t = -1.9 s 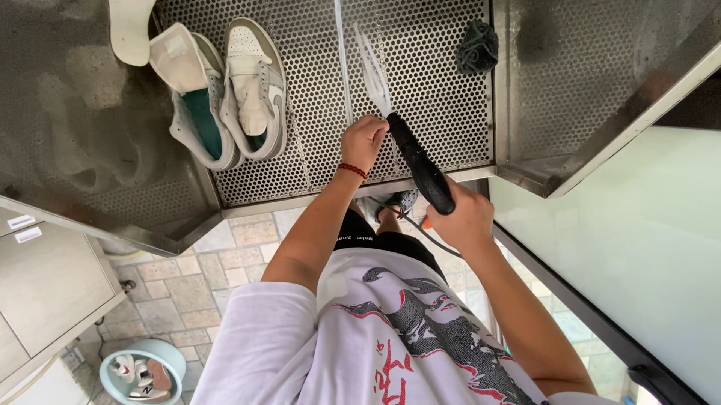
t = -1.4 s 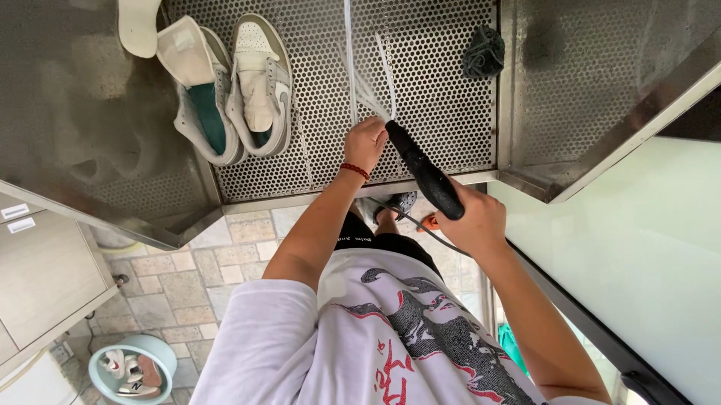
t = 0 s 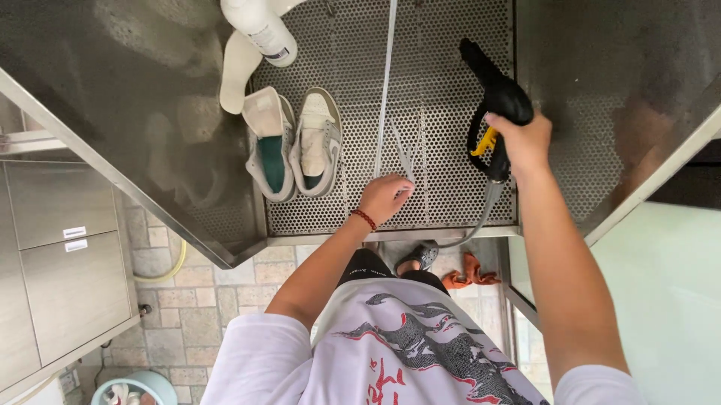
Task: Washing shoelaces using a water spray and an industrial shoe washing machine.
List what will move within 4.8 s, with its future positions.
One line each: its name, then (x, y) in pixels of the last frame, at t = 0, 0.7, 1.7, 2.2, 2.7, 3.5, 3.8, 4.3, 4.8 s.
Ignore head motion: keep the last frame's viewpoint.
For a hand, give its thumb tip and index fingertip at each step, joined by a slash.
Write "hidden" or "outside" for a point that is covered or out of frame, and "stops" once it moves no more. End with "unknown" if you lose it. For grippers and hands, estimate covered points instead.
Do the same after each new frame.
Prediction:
black spray gun with yellow trigger: (501, 101) (504, 73) stops
white shoelaces: (385, 113) (375, 108) (391, 106) outside (350, 35) (272, 88) (287, 140) (316, 156) (338, 185)
left hand: (409, 191)/(410, 189) (378, 190)/(380, 190) (362, 231)/(361, 216) (337, 63)/outside (317, 102)/(329, 108) (199, 60)/(243, 39) (178, 190)/(202, 186) (337, 188)/(314, 152) (333, 212)/(334, 201)
right hand: (490, 117)/(500, 108) (424, 69)/(453, 43) outside/(392, 11) outside unknown

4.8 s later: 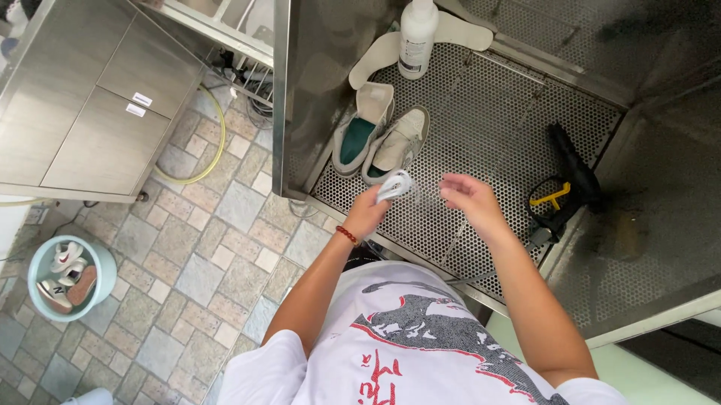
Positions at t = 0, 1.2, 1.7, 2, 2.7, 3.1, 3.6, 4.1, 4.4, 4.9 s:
white shoelaces: (394, 187) (358, 156) (358, 156) hidden hidden hidden hidden hidden hidden hidden
left hand: (388, 201)/(394, 194) (292, 260)/(289, 251) (237, 372)/(234, 374) (174, 313)/(176, 311) unknown
right hand: (445, 192)/(442, 178) (416, 225)/(415, 222) (246, 274)/(249, 268) (183, 254)/(193, 245) (224, 135)/(232, 140) (120, 70)/(126, 73) outside outside outside outside

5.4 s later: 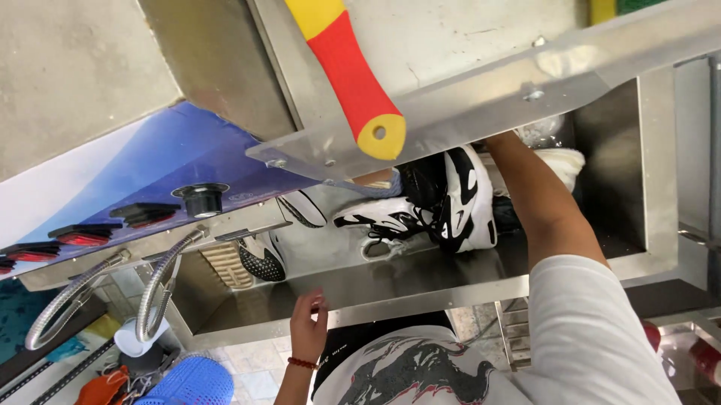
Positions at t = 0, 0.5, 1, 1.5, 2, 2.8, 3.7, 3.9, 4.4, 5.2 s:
beige shoelaces: hidden hidden (470, 203) (319, 282) (205, 313) (208, 322) (183, 315) (197, 320) (202, 296) (180, 403)
left hand: (327, 304)/(325, 291) (332, 301)/(332, 289) (364, 278)/(359, 259) (292, 256)/(316, 256) (130, 348)/(163, 344) (122, 363)/(150, 352) (124, 333)/(143, 329) (171, 304)/(179, 298) (198, 284)/(206, 277) (190, 404)/(179, 369)
right hand: (440, 103)/(439, 98) (448, 126)/(449, 119) (437, 259)/(455, 263) (342, 339)/(337, 319) (455, 97)/(455, 93) (443, 137)/(449, 137) (364, 221)/(381, 221) (326, 261)/(354, 272) (428, 294)/(428, 272) outside

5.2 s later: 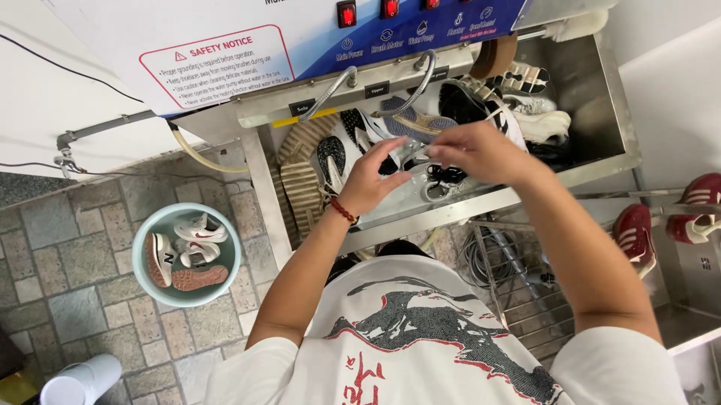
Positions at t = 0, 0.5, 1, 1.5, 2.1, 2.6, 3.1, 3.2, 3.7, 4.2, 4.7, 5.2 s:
beige shoelaces: (419, 151) (411, 151) (387, 160) (391, 158) (368, 145) (364, 137) (371, 137) (368, 134) (370, 141) (370, 148) stops
left hand: (406, 175)/(402, 143) (406, 161)/(404, 157) (360, 179)/(358, 181) (379, 156)/(382, 159) (350, 125)/(350, 121) (322, 119)/(332, 108) (327, 116)/(340, 103) (324, 115)/(335, 102) (332, 127)/(333, 122) (327, 128)/(333, 123) (301, 123)/(323, 104) (312, 128)/(324, 121)
right hand: (437, 151)/(434, 151) (425, 151)/(416, 151) (421, 147)/(420, 141) (393, 148)/(393, 145) (370, 149)/(367, 160) (367, 149)/(361, 157) (369, 150)/(366, 160) (370, 150)/(367, 160) (369, 160)/(368, 171) (379, 175)/(377, 182) (373, 156)/(369, 166) (376, 138)/(371, 147)

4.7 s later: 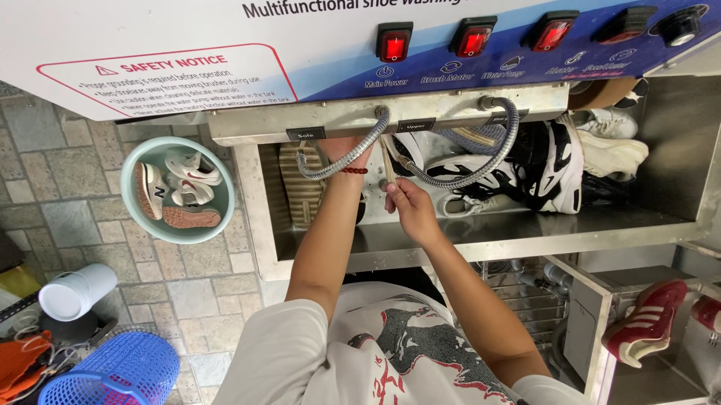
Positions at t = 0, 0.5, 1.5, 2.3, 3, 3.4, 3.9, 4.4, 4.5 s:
beige shoelaces: (388, 164) (393, 156) (395, 175) (404, 213) (354, 215) (348, 211) (349, 208) (374, 218) (391, 225)
left hand: (310, 116)/(344, 96) (327, 103)/(344, 95) (333, 133)/(335, 132) (377, 204)/(383, 201) (233, 220)/(234, 212) (188, 203)/(192, 194) (183, 190)/(187, 182) (300, 226)/(302, 216) (329, 233)/(324, 221)
right hand: (392, 186)/(385, 194) (401, 165)/(393, 173) (413, 193)/(407, 197) (418, 228)/(413, 226) (453, 199)/(459, 215) (461, 199)/(460, 213) (465, 196)/(478, 212) (499, 176)/(506, 195) (495, 184)/(503, 199)

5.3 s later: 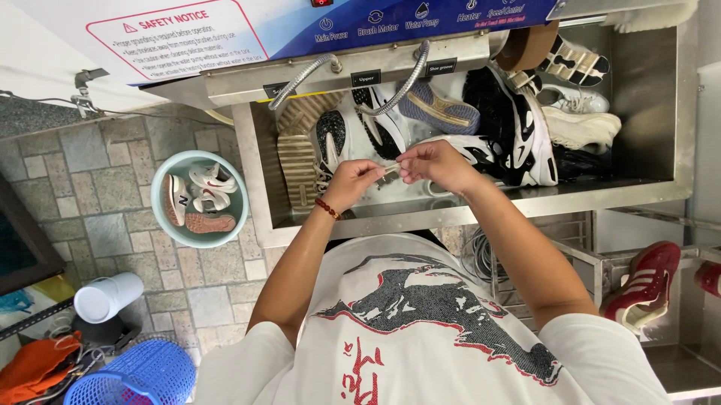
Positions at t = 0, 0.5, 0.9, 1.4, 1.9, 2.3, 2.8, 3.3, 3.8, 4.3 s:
beige shoelaces: (390, 171) (391, 177) (389, 182) (391, 181) (390, 185) (395, 187) (393, 191) (376, 192) (389, 154) (401, 157)
left hand: (382, 172)/(383, 176) (382, 178)/(383, 184) (381, 178)/(383, 185) (379, 177)/(378, 187) (382, 179)/(381, 189) (384, 185)/(380, 193) (381, 189)/(382, 196) (373, 187)/(376, 186) (352, 194)/(361, 195) (357, 193)/(364, 197)
right hand: (407, 165)/(400, 164) (406, 175)/(399, 173) (401, 186)/(391, 182) (406, 182)/(400, 188) (411, 179)/(400, 177) (412, 177)/(406, 180) (410, 184)/(400, 170) (396, 181)/(390, 177) (431, 123)/(427, 116) (455, 120)/(452, 118)

